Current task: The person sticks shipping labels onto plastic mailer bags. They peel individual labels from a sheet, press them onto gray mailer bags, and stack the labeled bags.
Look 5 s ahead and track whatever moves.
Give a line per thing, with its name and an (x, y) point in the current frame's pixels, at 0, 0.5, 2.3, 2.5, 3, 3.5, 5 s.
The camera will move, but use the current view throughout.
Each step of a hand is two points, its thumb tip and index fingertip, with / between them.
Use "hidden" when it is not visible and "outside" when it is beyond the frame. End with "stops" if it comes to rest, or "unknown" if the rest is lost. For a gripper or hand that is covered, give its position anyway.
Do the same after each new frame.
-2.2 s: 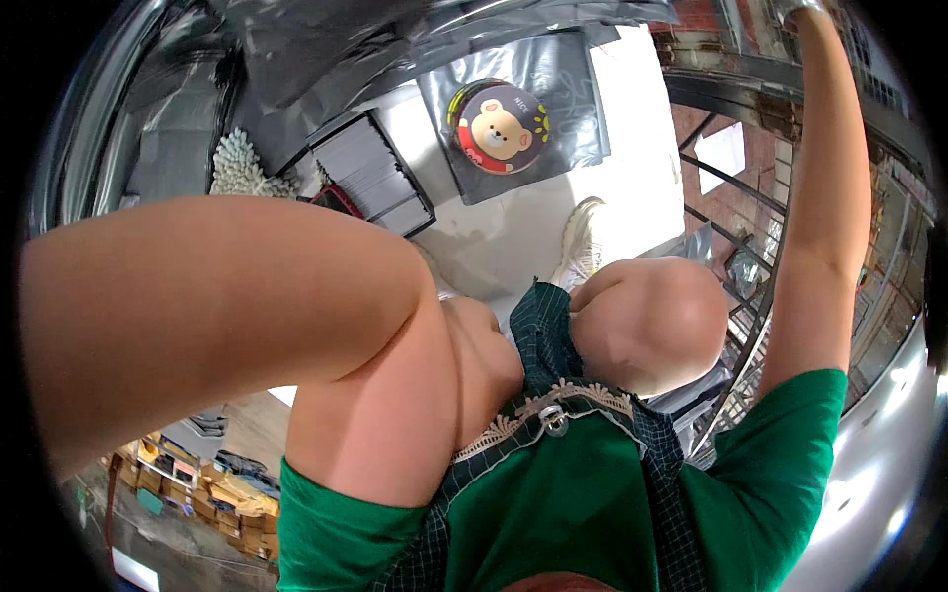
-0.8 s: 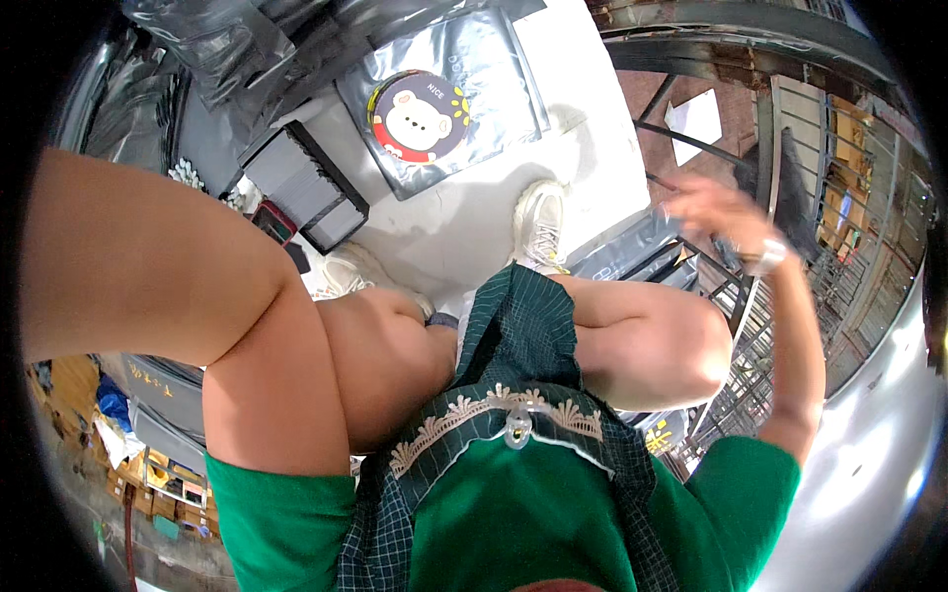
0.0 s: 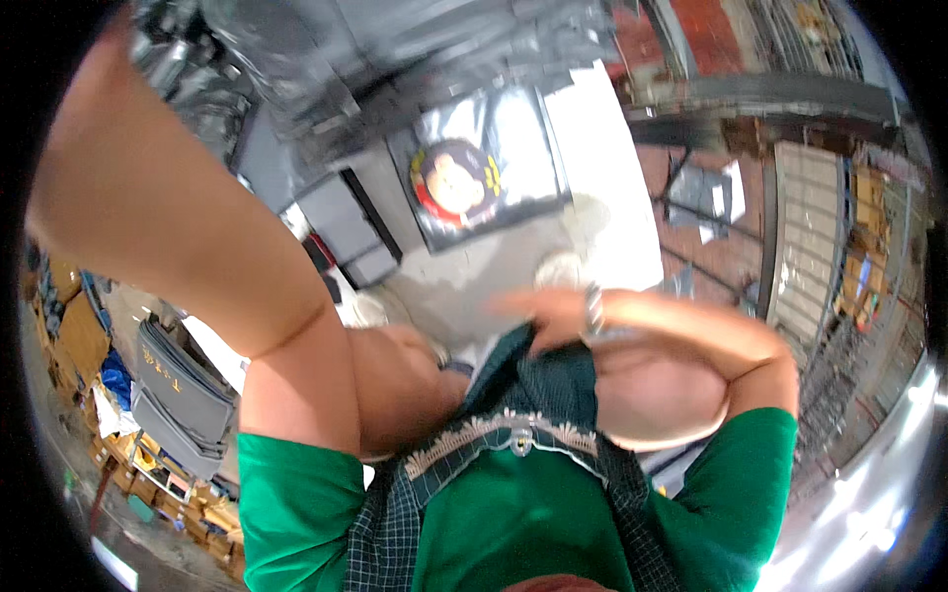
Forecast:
stack of shipping labels: hidden hidden (302, 109) (288, 117) (169, 150) (143, 227) (350, 106)
white shipping label: hidden hidden (320, 52) (308, 62) outside (286, 1) hidden
right hand: (543, 328)/(511, 301) (537, 185)/(521, 162) (344, 116)/(335, 92) (333, 63)/(332, 62) outside (285, 31)/outside (498, 161)/(504, 140)

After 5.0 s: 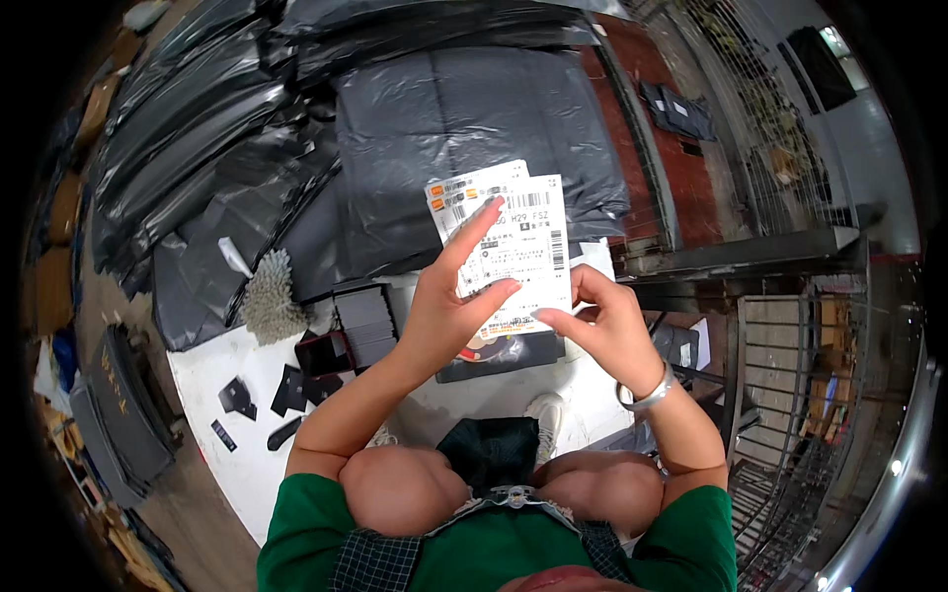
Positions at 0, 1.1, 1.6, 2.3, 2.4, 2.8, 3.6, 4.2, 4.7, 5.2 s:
stack of shipping labels: (471, 244) (446, 256) (358, 232) (200, 254) (194, 268) (215, 241) (461, 227) (389, 235) (418, 253) (404, 245)
white shipping label: (526, 249) (499, 188) (445, 165) (460, 120) (456, 143) (456, 143) hidden hidden hidden hidden
white shipping label: hidden hidden hidden hidden hidden hidden hidden (512, 190) (493, 197) (450, 199)
left hand: (505, 283)/(499, 211) (466, 273)/(470, 268) (340, 240)/(350, 239) (185, 254)/(180, 240) (180, 272)/(174, 256) (199, 252)/(194, 220) (470, 265)/(482, 222) (422, 262)/(419, 222) (446, 281)/(449, 275) (437, 274)/(437, 274)
right hand: (556, 312)/(560, 297) (525, 246)/(523, 241) (540, 141)/(521, 143) (461, 152)/(468, 113) (528, 154)/(549, 125) (609, 190)/(618, 183) (807, 356)/(808, 342) (525, 230)/(514, 232) (501, 231)/(495, 231) (456, 275)/(450, 252)

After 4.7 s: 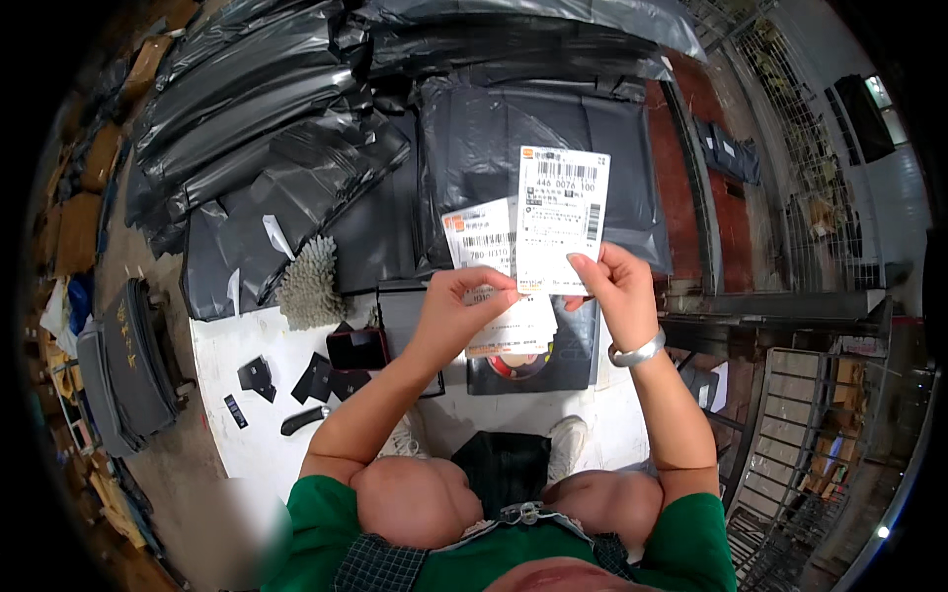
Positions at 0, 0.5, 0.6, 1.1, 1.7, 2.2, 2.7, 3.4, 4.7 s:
stack of shipping labels: (489, 266) (475, 257) (472, 255) (247, 253) (224, 282) (381, 219) (550, 279) (483, 252) (476, 261)
white shipping label: (560, 221) (518, 216) (510, 216) (580, 110) (518, 180) (625, 390) hidden hidden hidden
white shipping label: hidden hidden hidden hidden hidden hidden hidden (509, 251) (549, 209)
gray mailer bag: (536, 178) (536, 178) (536, 178) (536, 178) (542, 186) (700, 383) (853, 441) hidden hidden
left hand: (513, 299)/(516, 294) (504, 291)/(503, 291) (503, 292)/(500, 292) (241, 260)/(244, 248) (207, 269)/(207, 256) (370, 213)/(375, 176) (548, 306)/(574, 271) (502, 284)/(504, 229) (496, 286)/(498, 280)
right hand: (574, 259)/(567, 257) (527, 296)/(527, 273) (525, 291)/(523, 271) (571, 156)/(571, 156) (656, 229)/(674, 237) (870, 381)/(872, 336) (895, 456)/(903, 446) (544, 281)/(558, 290) (563, 247)/(569, 262)

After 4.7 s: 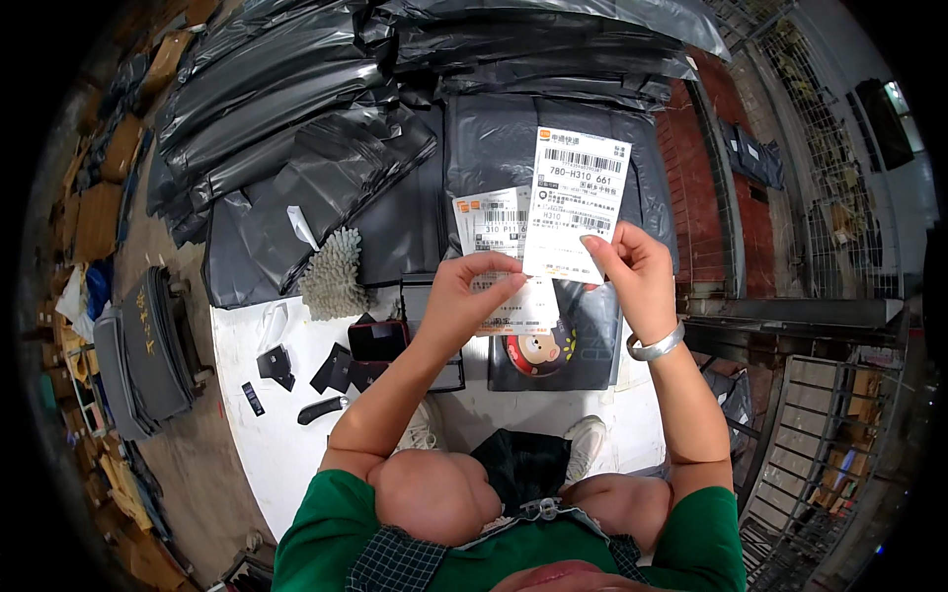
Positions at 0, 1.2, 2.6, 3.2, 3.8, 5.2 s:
stack of shipping labels: (501, 255) (193, 282) (490, 197) (471, 233) (435, 225) (404, 206)
white shipping label: (575, 204) (560, 187) (822, 505) hidden hidden hidden
gray mailer bag: (555, 185) (555, 185) (783, 527) hidden hidden hidden
left hand: (520, 280)/(523, 274) (200, 285)/(202, 278) (483, 194)/(489, 161) (473, 244)/(477, 207) (439, 236)/(441, 200) (395, 197)/(408, 174)
right hand: (589, 242)/(594, 258) (548, 225)/(549, 211) unknown

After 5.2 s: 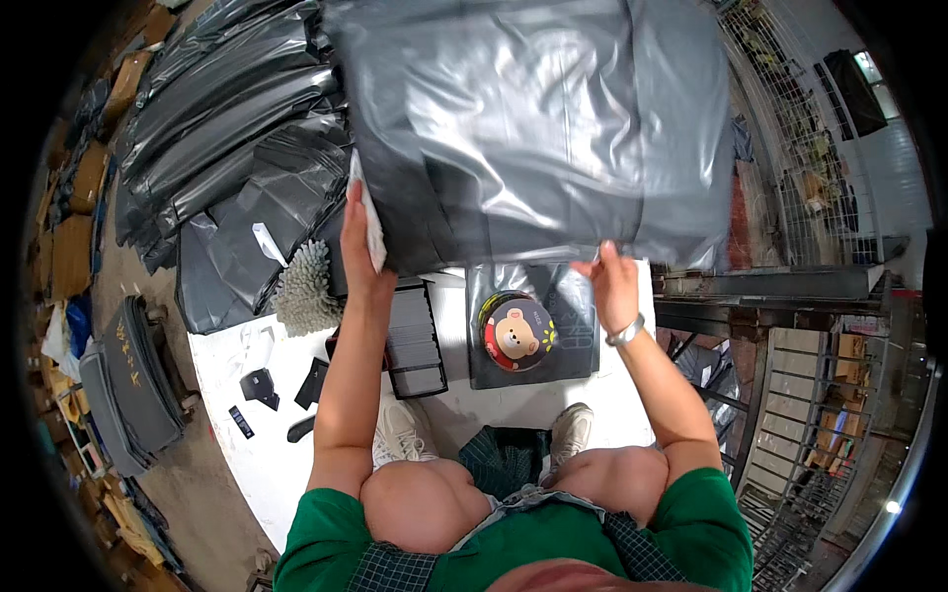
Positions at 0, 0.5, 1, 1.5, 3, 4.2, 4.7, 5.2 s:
stack of shipping labels: (367, 215) (499, 249) (509, 272) (510, 275) (300, 240) (439, 259) (421, 239) (323, 121)
white shipping label: hidden (518, 258) (575, 237) (554, 253) (505, 214) hidden hidden hidden
gray mailer bag: (541, 126) (550, 198) (550, 198) (550, 198) (532, 196) (872, 412) hidden hidden
left hand: (357, 206)/(369, 180) (514, 280)/(518, 238) (514, 293)/(523, 283) (528, 295)/(526, 294) (289, 243)/(290, 219) (455, 285)/(458, 241) (433, 274)/(425, 226) (317, 129)/(312, 106)
right hand: (607, 246)/(595, 270) (543, 283)/(547, 274) (586, 265)/(585, 275) (572, 268)/(582, 253) (632, 241)/(652, 234) unknown

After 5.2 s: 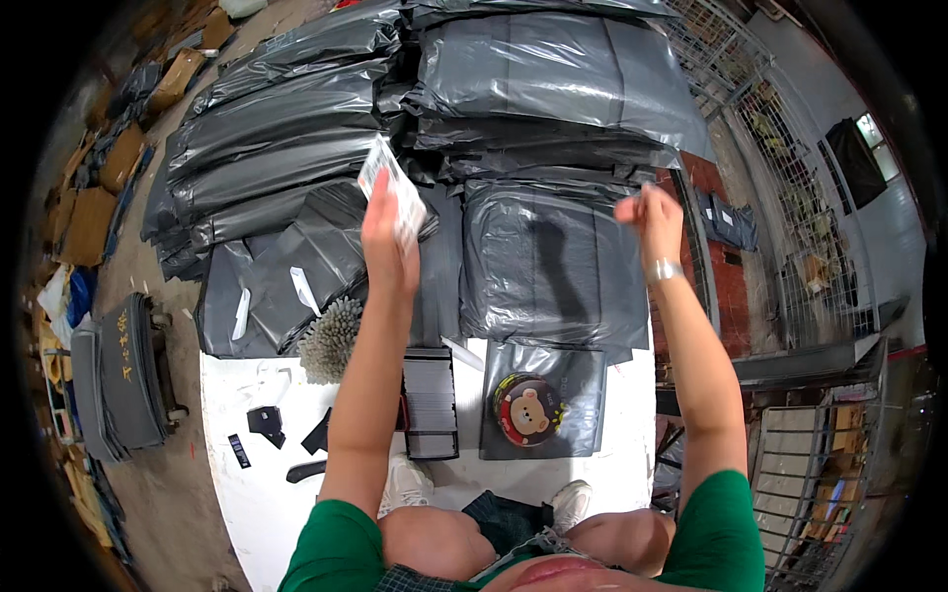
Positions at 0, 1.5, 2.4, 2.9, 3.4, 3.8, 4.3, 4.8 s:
stack of shipping labels: (391, 192) (445, 311) (364, 191) (461, 333) (522, 327) (511, 328) (525, 351) (534, 373)
white shipping label: hidden hidden hidden hidden (539, 339) (568, 323) (581, 320) (553, 354)
gray mailer bag: (555, 77) (555, 77) (515, 97) (561, 257) (575, 274) stops
left hand: (387, 199)/(382, 174) (456, 320)/(450, 300) (375, 202)/(367, 182) (470, 341)/(462, 318) (547, 370)/(547, 333) (520, 355)/(530, 320) (538, 376)/(537, 370) (551, 392)/(547, 391)
right hand: (640, 180)/(629, 200) (637, 198)/(637, 190) (609, 171)/(610, 204) (627, 335)/(618, 356) (566, 372)/(571, 368) (585, 351)/(574, 358) (600, 348)/(585, 349) (570, 392)/(573, 382)

